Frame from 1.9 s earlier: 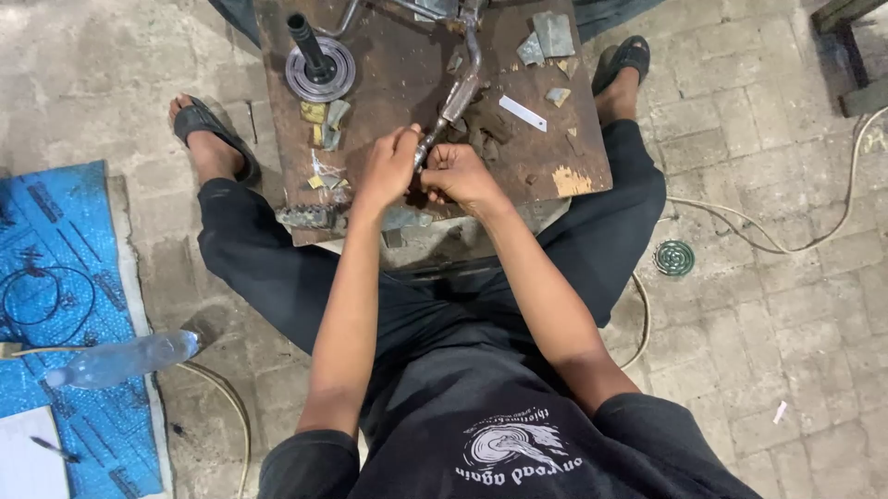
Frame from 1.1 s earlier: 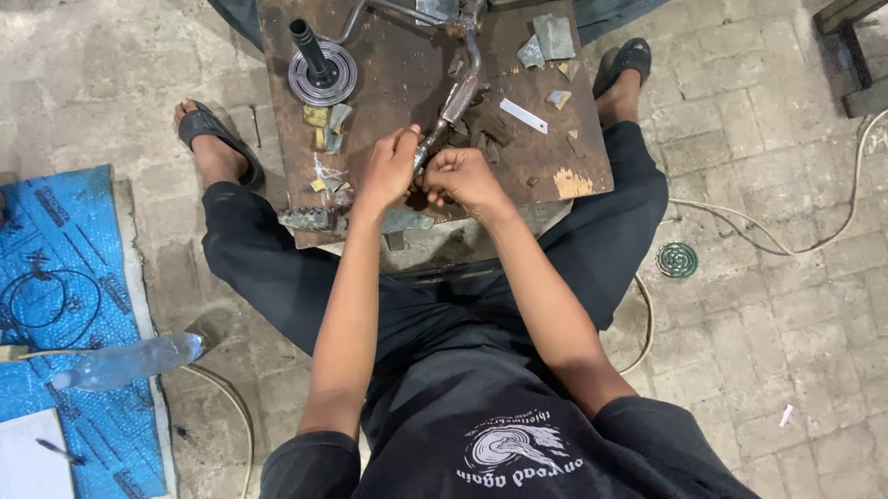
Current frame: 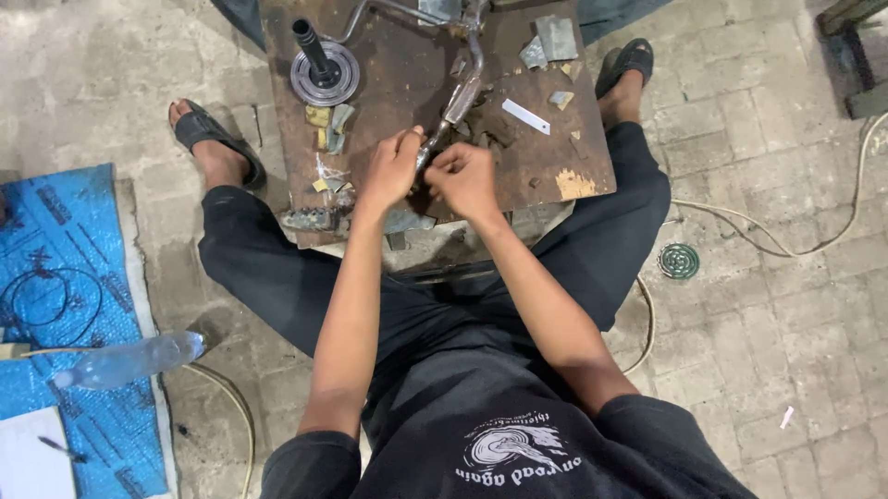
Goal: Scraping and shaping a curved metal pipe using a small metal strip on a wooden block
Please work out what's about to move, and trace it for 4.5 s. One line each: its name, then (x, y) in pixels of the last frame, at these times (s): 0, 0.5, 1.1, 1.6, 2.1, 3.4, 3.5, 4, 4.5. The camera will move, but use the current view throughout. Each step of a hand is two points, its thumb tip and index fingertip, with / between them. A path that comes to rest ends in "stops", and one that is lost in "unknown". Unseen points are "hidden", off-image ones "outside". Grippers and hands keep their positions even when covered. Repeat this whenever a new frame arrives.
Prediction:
curved metal pipe with footpegs: (462, 101) (463, 100) (458, 97) (458, 95) (463, 96) (475, 75) (473, 72) (466, 73) (464, 84)
small thin metal strip: (426, 169) (428, 169) (435, 156) (441, 140) (445, 140) (498, 92) (497, 92) (483, 77) (476, 82)
left hand: (422, 130)/(428, 141) (421, 130)/(427, 147) (424, 131)/(426, 167) (425, 132)/(420, 168) (430, 129)/(418, 166) (445, 111)/(447, 113) (452, 114)/(447, 108) (457, 99)/(463, 64) (459, 107)/(464, 70)
right hand: (426, 170)/(432, 166) (429, 172)/(437, 164) (442, 153)/(441, 149) (452, 141)/(449, 142) (456, 142)/(452, 144) (508, 95)/(508, 92) (508, 95)/(508, 92) (485, 77)/(483, 67) (479, 81)/(479, 83)

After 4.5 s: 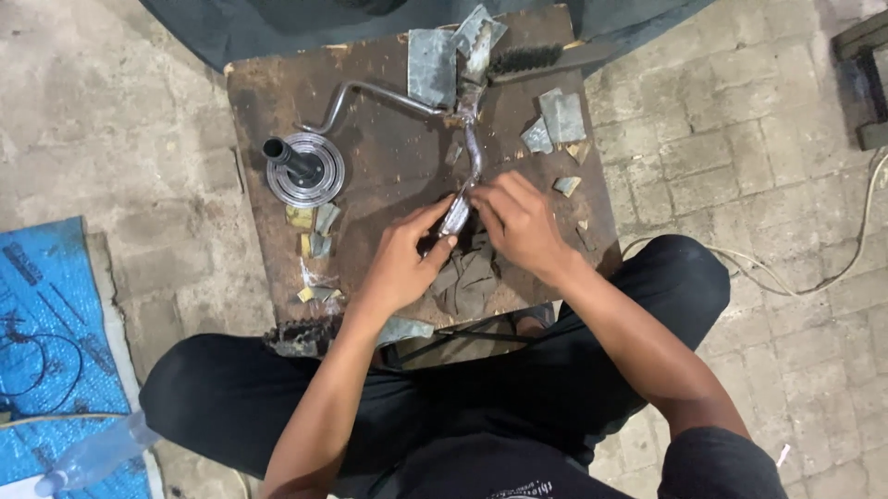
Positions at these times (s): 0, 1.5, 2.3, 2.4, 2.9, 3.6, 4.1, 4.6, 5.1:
curved metal pipe with footpegs: (457, 213) (464, 216) (473, 223) stops
brown rag: (470, 277) (470, 277) (470, 277) (473, 249) (488, 244) (475, 263) (472, 260) (476, 251) (471, 249)
small thin metal strip: (470, 197) (519, 160) (490, 187) (495, 185) (505, 184) (499, 225) (471, 231) (498, 217) (502, 210)
left hand: (452, 237)/(456, 194) (446, 238)/(450, 202) (503, 278)/(508, 275) (510, 297)/(510, 250) (487, 253)/(496, 255) (458, 225)/(454, 223) (454, 230)/(453, 227) (450, 229)/(449, 222) (438, 234)/(432, 227)
right hand: (473, 196)/(473, 197) (527, 164)/(518, 166) (495, 185)/(489, 185) (502, 185)/(497, 186) (510, 185)/(504, 193) (506, 214)/(503, 216) (474, 228)/(473, 234) (503, 213)/(504, 213) (509, 208)/(507, 213)

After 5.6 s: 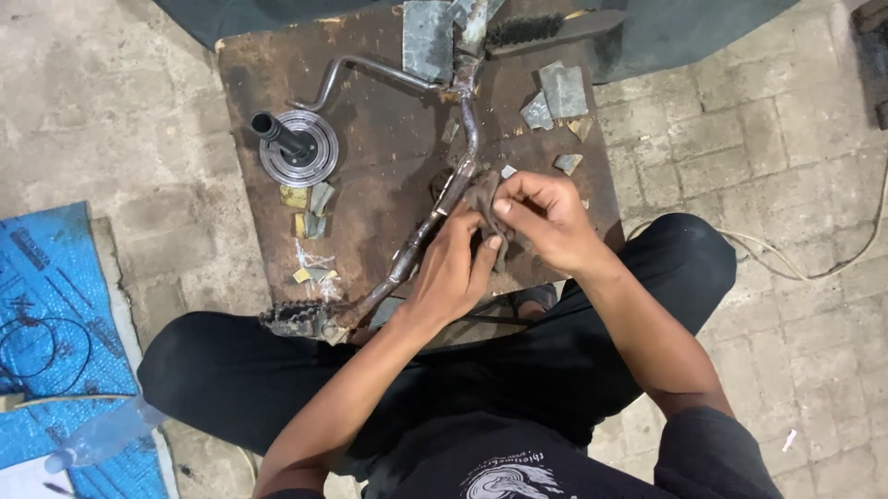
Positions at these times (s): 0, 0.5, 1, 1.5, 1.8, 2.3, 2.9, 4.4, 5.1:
curved metal pipe with footpegs: (455, 187) (455, 187) (437, 190) (433, 185) (432, 185) (431, 179) (431, 183) (442, 198) (444, 198)
brown rag: (487, 213) (480, 225) (471, 250) stops
small thin metal strip: (482, 179) (471, 177) (460, 175) (468, 162) (462, 176) (461, 166) (468, 168) (463, 171) (462, 175)
left hand: (498, 231)/(493, 220) (516, 280)/(513, 247) (449, 228)/(433, 186) (429, 231)/(437, 192) (428, 228)/(437, 191) (427, 225)/(436, 193) (413, 215)/(438, 202) (413, 210)/(436, 206) (414, 201)/(425, 254)
right hand: (496, 206)/(492, 209) (500, 164)/(501, 155) (464, 176)/(466, 178) (472, 162)/(475, 167) (466, 180)/(466, 183) (469, 168)/(466, 172) (471, 174)/(472, 174) (470, 178)/(469, 180) (466, 184)/(462, 187)

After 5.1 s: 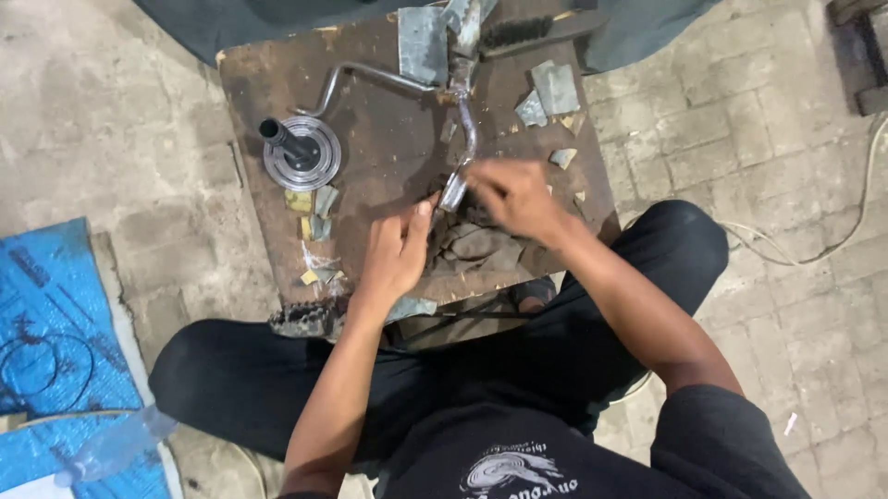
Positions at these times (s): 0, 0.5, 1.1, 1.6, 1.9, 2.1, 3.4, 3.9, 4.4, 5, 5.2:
brown rag: (477, 245) (477, 245) (477, 245) (477, 245) (477, 245) (477, 245) (477, 245) (477, 245) (486, 231) (499, 210) (481, 210)
small thin metal strip: (465, 172) (466, 167) (455, 181) (451, 182) (452, 175) (448, 184) (491, 143) (485, 147) hidden hidden hidden
left hand: (422, 196)/(433, 249) (458, 224)/(445, 213) (474, 212)/(457, 191) (471, 208)/(454, 185) (471, 217)/(456, 192) (469, 215)/(455, 189) (517, 225)/(516, 187) (600, 292)/(606, 306) (532, 239)/(525, 224) (487, 217)/(495, 203) (464, 187)/(473, 177)
right hand: (468, 181)/(465, 184) (473, 171)/(471, 172) (463, 182)/(457, 185) (465, 186)/(454, 186) (463, 184)/(456, 182) (461, 185)/(449, 187) (498, 143)/(491, 143) (491, 148)/(485, 149) (525, 126)/(517, 132) (512, 141)/(516, 127) (488, 183)/(493, 178)

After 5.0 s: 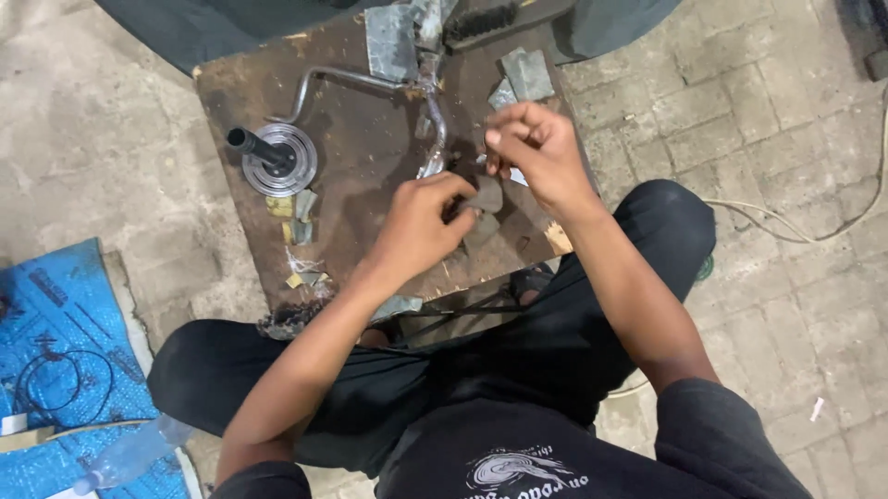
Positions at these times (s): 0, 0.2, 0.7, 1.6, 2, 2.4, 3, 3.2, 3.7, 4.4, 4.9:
curved metal pipe with footpegs: (431, 166) (431, 166) (431, 166) (408, 176) (408, 178) (405, 179) (407, 180) (407, 180) (411, 178) (409, 177) (404, 180)
brown rag: (480, 205) (461, 207) (475, 212) (459, 231) stops
small thin metal strip: hidden hidden hidden (440, 156) (440, 156) (446, 157) (444, 152) (444, 152) (451, 136) (440, 156) (436, 153)
left hand: (472, 213)/(479, 198) (446, 185)/(454, 174) (471, 217)/(488, 211) (437, 233)/(418, 167) (438, 231)/(418, 178) stops
right hand: (491, 135)/(494, 120) (467, 179)/(473, 174) (470, 154)/(475, 149) (446, 156)/(448, 151) (449, 160)/(449, 154) (453, 155)/(452, 149) (451, 151)/(453, 145) (455, 154)/(453, 148) (456, 140)/(458, 118) (449, 154)/(442, 154) (447, 154)/(443, 153)

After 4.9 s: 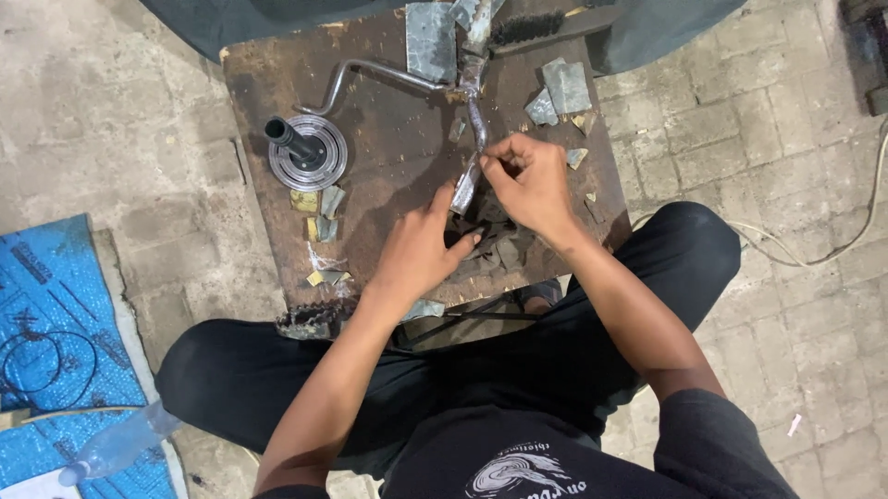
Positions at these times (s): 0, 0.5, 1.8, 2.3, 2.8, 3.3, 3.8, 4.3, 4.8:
small thin metal strip: (477, 158) (476, 157) (476, 165) (476, 164) (474, 160) (469, 179) (479, 163) (478, 176) (468, 186)
right hand: (489, 160)/(484, 159) (491, 157)/(484, 155) (485, 167)/(482, 163) (489, 167)/(481, 162) (481, 166)/(477, 165) (479, 182)/(479, 182) (482, 167)/(486, 167) (477, 178)/(487, 185) (472, 192)/(480, 200)

